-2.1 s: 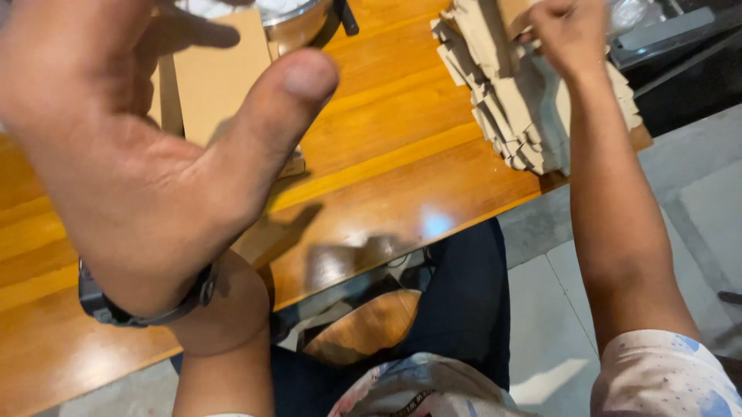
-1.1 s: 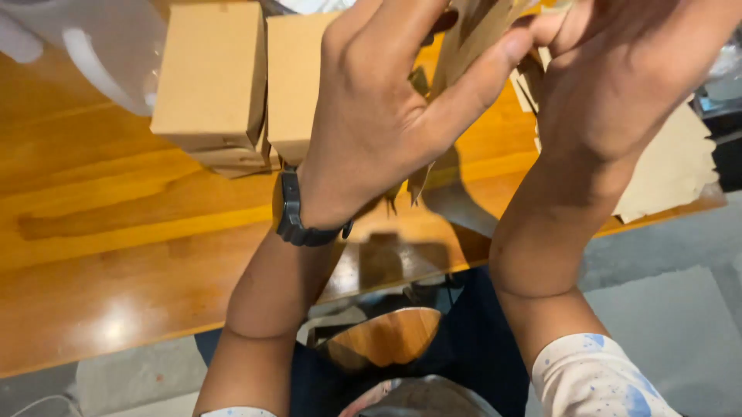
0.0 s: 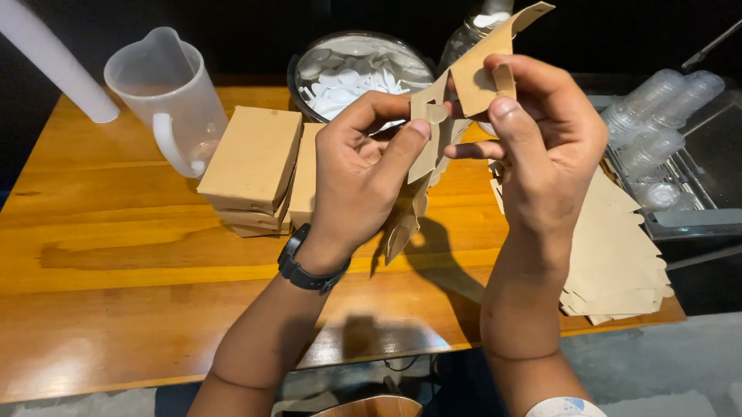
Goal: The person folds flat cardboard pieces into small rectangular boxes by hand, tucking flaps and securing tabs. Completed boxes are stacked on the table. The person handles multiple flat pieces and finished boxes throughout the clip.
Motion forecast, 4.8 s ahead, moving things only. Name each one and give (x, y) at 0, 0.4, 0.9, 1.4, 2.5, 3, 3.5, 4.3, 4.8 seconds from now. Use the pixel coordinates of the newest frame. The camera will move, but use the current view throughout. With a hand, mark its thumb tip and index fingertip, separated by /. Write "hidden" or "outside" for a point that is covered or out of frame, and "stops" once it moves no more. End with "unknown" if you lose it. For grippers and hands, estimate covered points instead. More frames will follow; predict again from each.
brown cardboard foldable box: (446, 127) (448, 131) (448, 123) (448, 125) (439, 142) (438, 129) (455, 144) (461, 128) (470, 132)
left hand: (422, 121)/(426, 118) (433, 128)/(437, 119) (447, 140)/(453, 128) (455, 143)/(451, 126) (431, 128)/(434, 120) (439, 131)/(437, 118) (439, 132)/(442, 107) (421, 119)/(421, 104) (417, 115)/(429, 113)
right hand: (499, 99)/(499, 65) (493, 98)/(513, 51) (508, 86)/(528, 41) (508, 86)/(509, 52) (502, 87)/(514, 45) (485, 86)/(502, 77) (476, 94)/(479, 91) (442, 108)/(446, 110) (444, 113)/(447, 116)

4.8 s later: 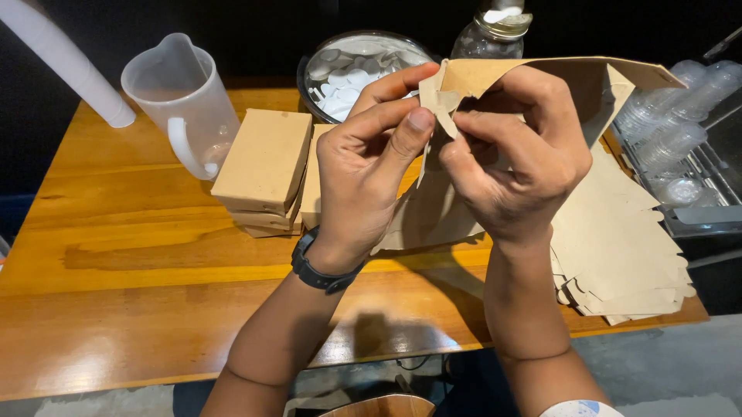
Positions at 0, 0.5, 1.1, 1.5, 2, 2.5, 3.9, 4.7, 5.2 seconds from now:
brown cardboard foldable box: (481, 133) (481, 137) (472, 103) (489, 108) (505, 105) (513, 87) (422, 59) (375, 99) (365, 105)
left hand: (428, 117)/(440, 115) (440, 125)/(433, 105) (443, 126)/(436, 103) (449, 126)/(428, 57) (439, 126)/(416, 80) (366, 101)/(361, 85) (441, 120)/(439, 119) (456, 137)/(446, 116) (424, 139)/(439, 125)
right hand: (455, 114)/(457, 117) (444, 117)/(448, 122) (460, 119)/(460, 111) (458, 114)/(503, 81) (571, 68)/(621, 27) (608, 54)/(615, 60) (477, 114)/(479, 120) (473, 114)/(471, 116) (469, 144)/(469, 126)

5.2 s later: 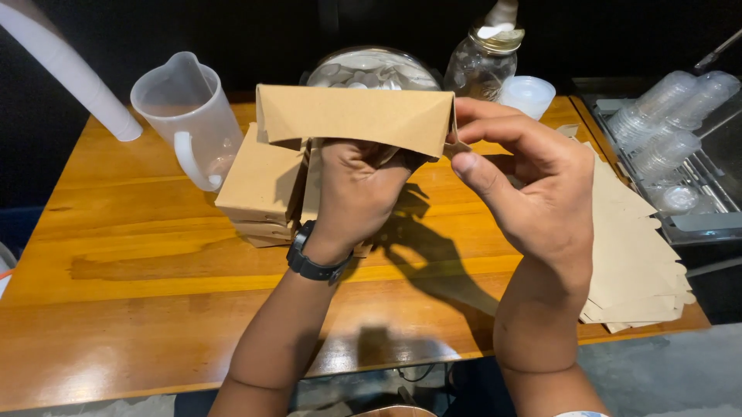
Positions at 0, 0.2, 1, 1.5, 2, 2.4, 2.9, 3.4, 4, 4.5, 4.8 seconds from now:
brown cardboard foldable box: (362, 119) (369, 104) (390, 102) (461, 103) (529, 97) (485, 105) (389, 134) (390, 131) (390, 132) (388, 139) (399, 146)
left hand: (418, 150)/(432, 137) (411, 143)/(418, 136) (407, 126)/(395, 108) (450, 209)/(448, 119) (445, 159)/(452, 137) (467, 174)/(461, 183) (476, 176)/(476, 171) (449, 173)/(451, 165) (443, 169)/(442, 159) (440, 162)/(436, 149) (435, 147)/(425, 141)
right hand: (459, 154)/(460, 138) (460, 162)/(478, 125) (461, 163)/(445, 165) (459, 141)/(462, 141) (476, 139)/(496, 139) (513, 131)/(513, 98) (478, 135)/(459, 128) (469, 126)/(507, 107) (469, 121)/(545, 105) (479, 125)/(536, 87) (498, 145)/(498, 134)

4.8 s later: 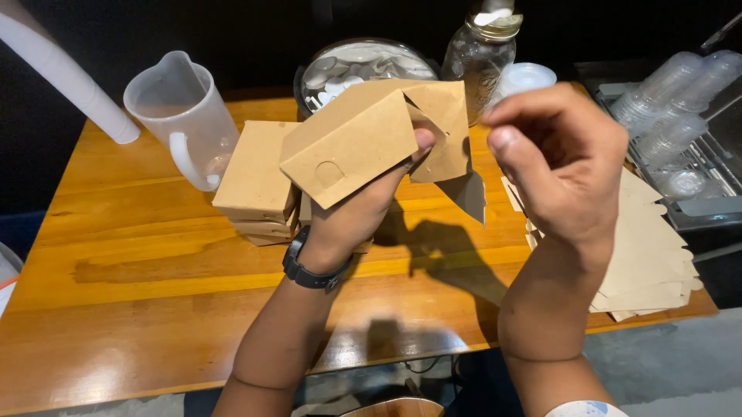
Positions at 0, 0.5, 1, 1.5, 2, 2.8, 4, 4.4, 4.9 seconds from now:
brown cardboard foldable box: (388, 139) (378, 137) (369, 130) (362, 125) (372, 127) (395, 127) (395, 83) (379, 77) (383, 95)
left hand: (425, 138)/(415, 132) (422, 132)/(412, 118) (425, 136)/(425, 119) (414, 129)/(404, 106) (417, 127)/(411, 97) (396, 116)/(422, 111) (427, 142)/(418, 120) (419, 135)/(418, 107) (358, 106)/(350, 124)
right hand: (490, 134)/(490, 123) (458, 158)/(485, 167) (454, 130)/(486, 147) (447, 136)/(467, 138) (445, 136)/(462, 138) (439, 186)/(476, 64) (453, 165)/(460, 139) (448, 188)/(458, 112) (464, 137)/(481, 116)

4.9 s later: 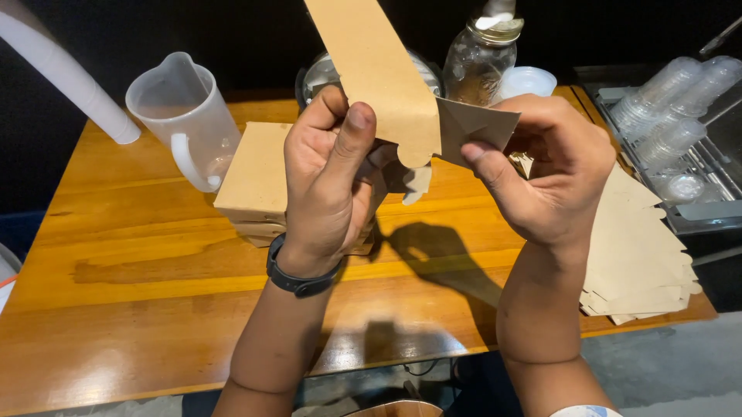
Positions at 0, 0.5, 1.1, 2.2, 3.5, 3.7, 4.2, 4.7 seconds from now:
brown cardboard foldable box: (388, 98) (380, 120) (385, 103) (437, 120) (422, 125) (407, 119) (407, 154) (407, 172)
left hand: (364, 110)/(356, 127) (366, 135)/(382, 87) (359, 123)/(389, 78) (427, 146)/(431, 128) (435, 151)/(421, 136) (406, 133)/(394, 116) (366, 112)/(343, 90) (376, 118)/(350, 93)
right hand: (468, 141)/(486, 120) (457, 192)/(463, 151) (429, 188)/(444, 177) (484, 120)/(508, 124) (477, 130)/(502, 123) (400, 201)/(484, 145) (444, 186)/(431, 148) (463, 174)/(457, 171)

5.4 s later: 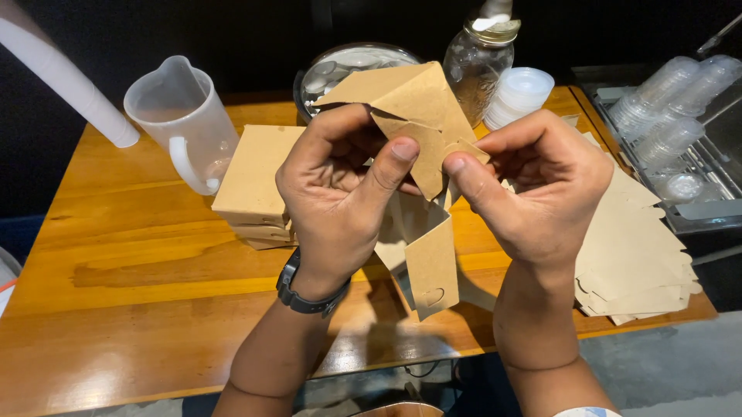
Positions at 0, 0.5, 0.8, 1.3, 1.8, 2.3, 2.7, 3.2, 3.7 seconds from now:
brown cardboard foldable box: (417, 174) (411, 171) (412, 172) (449, 189) (494, 158) (472, 130) (480, 121) (474, 139) (438, 161)
left hand: (409, 147)/(387, 124) (414, 159)/(371, 132) (418, 164)/(380, 122) (501, 289)/(537, 306) (189, 111)/(209, 50) (366, 148)/(390, 81) (420, 159)/(417, 81) (463, 182)/(421, 107) (469, 231)/(383, 95)
right hand: (448, 151)/(479, 154) (467, 156)/(482, 153) (463, 160)/(485, 160) (580, 158)/(508, 53) (679, 136)/(629, 33) (559, 122)/(596, 18) (510, 137)/(583, 43) (534, 155)/(550, 58) (531, 119)/(474, 118)

